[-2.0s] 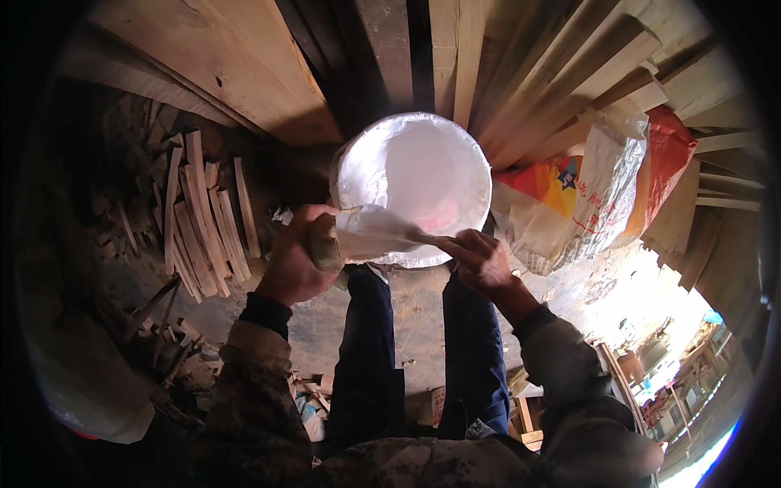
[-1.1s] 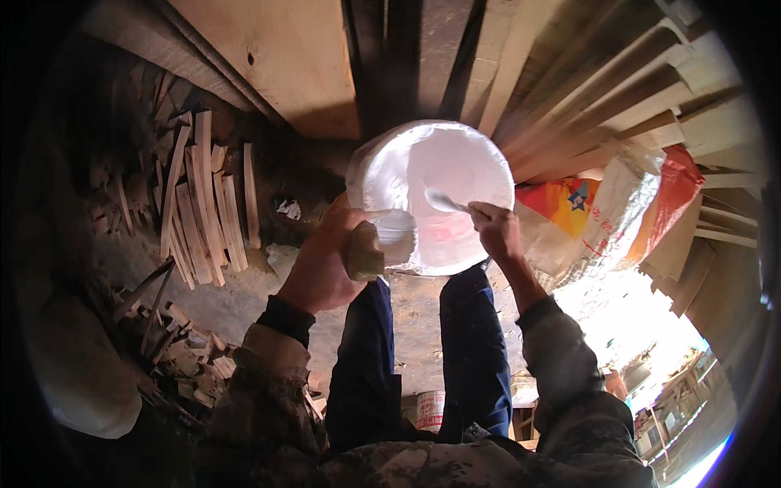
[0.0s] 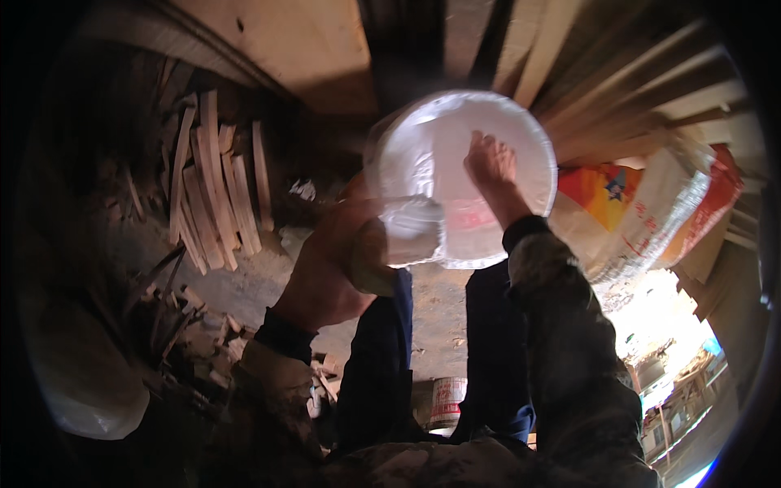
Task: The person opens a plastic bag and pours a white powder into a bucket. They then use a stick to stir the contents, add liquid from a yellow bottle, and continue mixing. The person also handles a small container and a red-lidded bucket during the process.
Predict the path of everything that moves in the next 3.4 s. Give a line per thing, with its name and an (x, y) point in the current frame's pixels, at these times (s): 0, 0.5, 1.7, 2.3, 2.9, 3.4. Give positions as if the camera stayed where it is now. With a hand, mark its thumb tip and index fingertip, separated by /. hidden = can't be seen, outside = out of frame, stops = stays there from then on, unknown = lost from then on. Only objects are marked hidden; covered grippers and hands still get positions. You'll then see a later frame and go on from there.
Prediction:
metal spoon: (460, 205) (476, 189) (470, 134) (479, 221) (505, 235) (464, 137)
right hand: (477, 143)/(477, 144) (498, 190)/(494, 190) (472, 145)/(473, 150) (512, 238)/(504, 222) (527, 256)/(516, 240) (464, 150)/(467, 156)

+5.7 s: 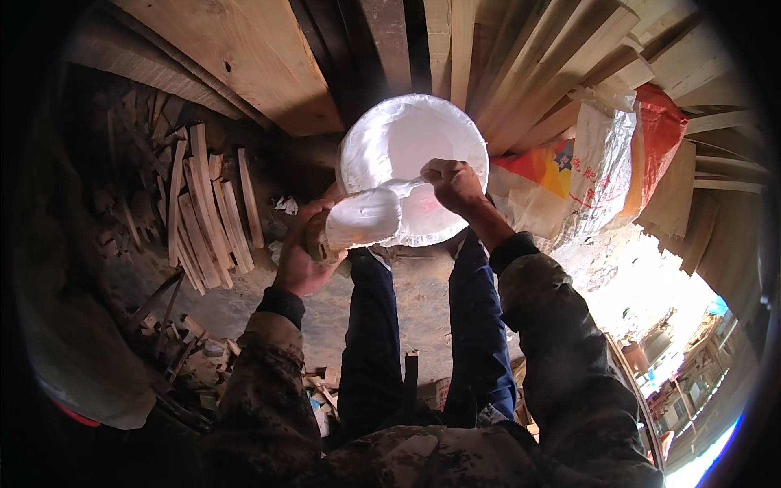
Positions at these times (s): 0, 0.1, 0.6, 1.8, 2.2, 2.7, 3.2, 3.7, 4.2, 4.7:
cut-open plastic bottle container: (354, 221) (354, 221) (353, 224) (360, 239) (353, 237) (355, 238) (355, 241) (305, 310) (271, 386) (254, 418)
metal spoon: (412, 182) (416, 184) (386, 222) (395, 191) (390, 212) (414, 202) (412, 246) (329, 320) (318, 402) (278, 415)
left hand: (345, 250)/(333, 210) (334, 239)/(326, 206) (347, 249)/(331, 208) (333, 258)/(333, 236) (350, 264)/(329, 230) (339, 264)/(327, 235) (321, 257)/(327, 237) (315, 339)/(265, 313) (292, 426)/(242, 411) (277, 438)/(243, 427)
right hand: (432, 171)/(430, 172) (429, 175)/(425, 175) (414, 234)/(407, 227) (405, 180)/(412, 179) (406, 248)/(406, 242) (438, 196)/(439, 192) (424, 248)/(428, 243) (362, 356)/(343, 335) (405, 403)/(403, 376) (393, 356)/(393, 338)

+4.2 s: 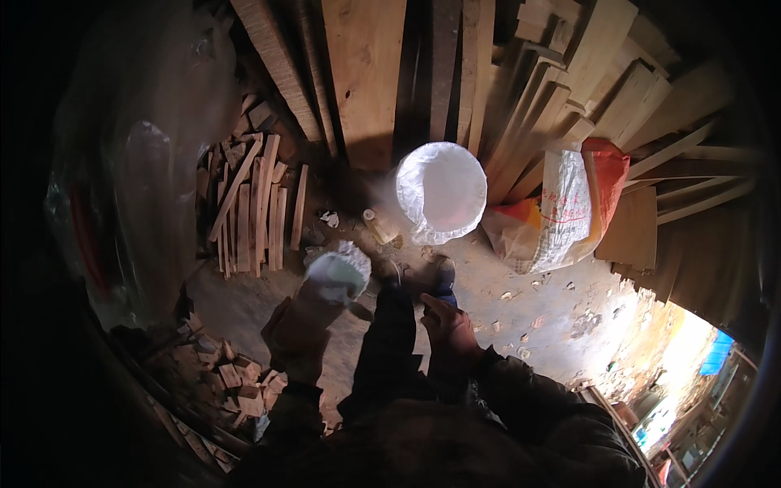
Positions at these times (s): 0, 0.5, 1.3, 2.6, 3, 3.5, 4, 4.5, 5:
cut-open plastic bottle container: (325, 288) (271, 353) (213, 393) (282, 343) (280, 348) (226, 408) outside outside outside
metal spoon: (358, 310) (298, 350) (222, 382) (317, 333) (318, 332) (269, 409) outside outside outside
red bucket lid: (88, 242) (88, 242) (88, 242) (444, 180) (445, 184) (440, 190) stops
left hand: (324, 334)/(287, 308) (285, 379)/(254, 361) (229, 407)/(208, 404) (287, 375)/(264, 364) (291, 380)/(259, 366) (236, 439)/(201, 412) outside outside outside
right hand: (425, 321)/(426, 295) (411, 311)/(411, 302) (112, 242)/(121, 238) (469, 212)/(473, 210) (467, 227)/(478, 207) (403, 257)/(400, 244) (314, 386)/(308, 376) (293, 412)/(289, 401) (255, 414)/(254, 408)

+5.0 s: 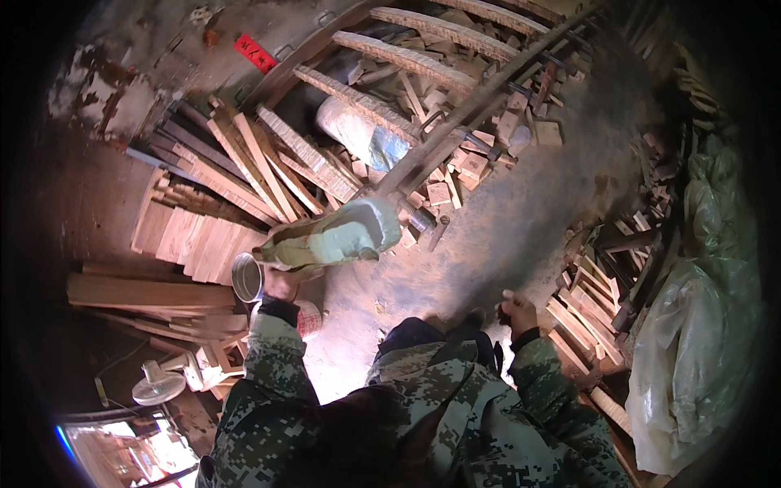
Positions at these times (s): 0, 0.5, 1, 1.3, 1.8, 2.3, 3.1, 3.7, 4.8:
cut-open plastic bottle container: (331, 238) (377, 169) (383, 163) (391, 162) (391, 159) (396, 164) (390, 164) stops
metal spoon: (365, 254) (396, 192) (396, 187) (405, 188) (410, 181) (411, 188) (405, 191) stops
left hand: (316, 276)/(294, 235) (354, 186)/(352, 156) (360, 174)/(367, 148) (373, 174)/(375, 143) (376, 170)/(378, 140) (378, 172)/(383, 137) (376, 175)/(379, 143) (370, 180)/(380, 147) (366, 175)/(372, 149)
right hand: (502, 304)/(502, 293) (458, 217)/(464, 200) (422, 197)/(428, 174) (420, 200)/(437, 174) (433, 179)/(425, 151) (454, 192)/(436, 172) (428, 213)/(432, 176) (431, 182)/(415, 167) (436, 183)/(418, 163)

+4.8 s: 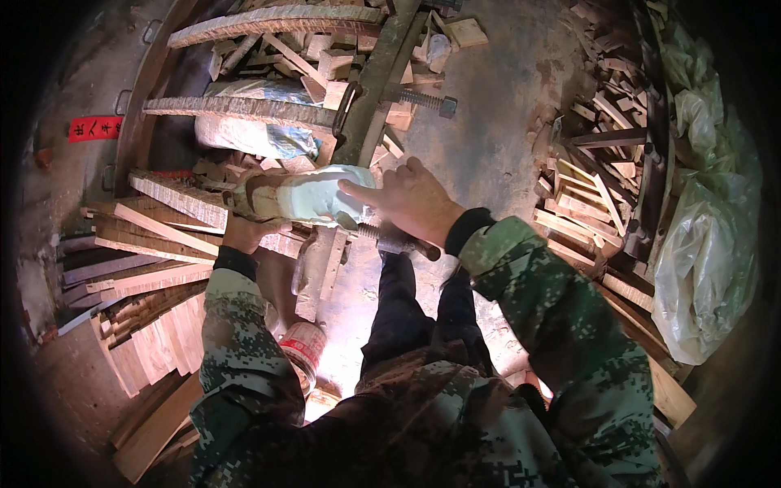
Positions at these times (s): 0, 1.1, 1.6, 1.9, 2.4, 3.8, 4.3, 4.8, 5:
cut-open plastic bottle container: (305, 198) (300, 193) (318, 218) (319, 220) (314, 216) (317, 199) (311, 188) (421, 248) (501, 319)
metal spoon: (344, 220) (340, 209) (360, 228) (362, 230) (354, 229) (359, 218) (361, 202) (473, 279) (535, 331)
left hand: (285, 226)/(272, 183) (282, 222)/(269, 183) (313, 253)/(285, 205) (315, 254)/(290, 215) (310, 238)/(286, 199) (305, 224)/(281, 170) (297, 223)/(275, 172) (401, 294)/(389, 249) (483, 353)/(479, 325)
right hand: (387, 197)/(348, 183) (371, 209)/(331, 179) (429, 208)/(400, 158) (401, 208)/(363, 165) (413, 222)/(347, 209) (388, 179)/(341, 173) (426, 233)/(423, 162) (437, 271)/(442, 235) (465, 331)/(499, 291)

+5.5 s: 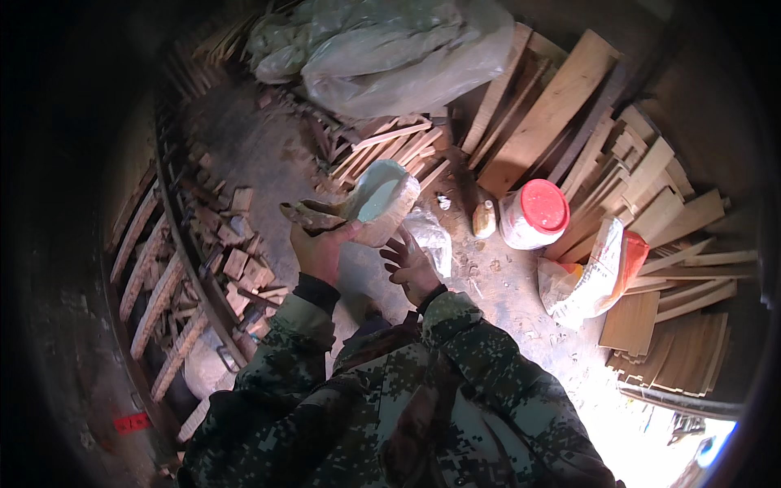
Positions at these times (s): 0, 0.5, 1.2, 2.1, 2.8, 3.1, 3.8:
cut-open plastic bottle container: (360, 207) (431, 162) (480, 151) (554, 205) stops
metal spoon: (357, 209) (466, 164) (500, 167) (551, 218) stops
yellow bottle with white cap: (484, 218) (484, 218) hidden hidden (485, 221) (513, 220) (548, 248)
left hand: (355, 225)/(336, 208) (431, 180)/(406, 157) (469, 162)/(467, 136) (550, 203)/(561, 195) (473, 201)/(470, 192) (502, 219)/(507, 220) (531, 244)/(538, 241)
right hand: (392, 280)/(392, 226) (435, 218)/(425, 188) (461, 221)/(464, 198) (501, 264)/(502, 261) (478, 229)/(479, 230) (497, 234)/(502, 231) (532, 246)/(539, 244)

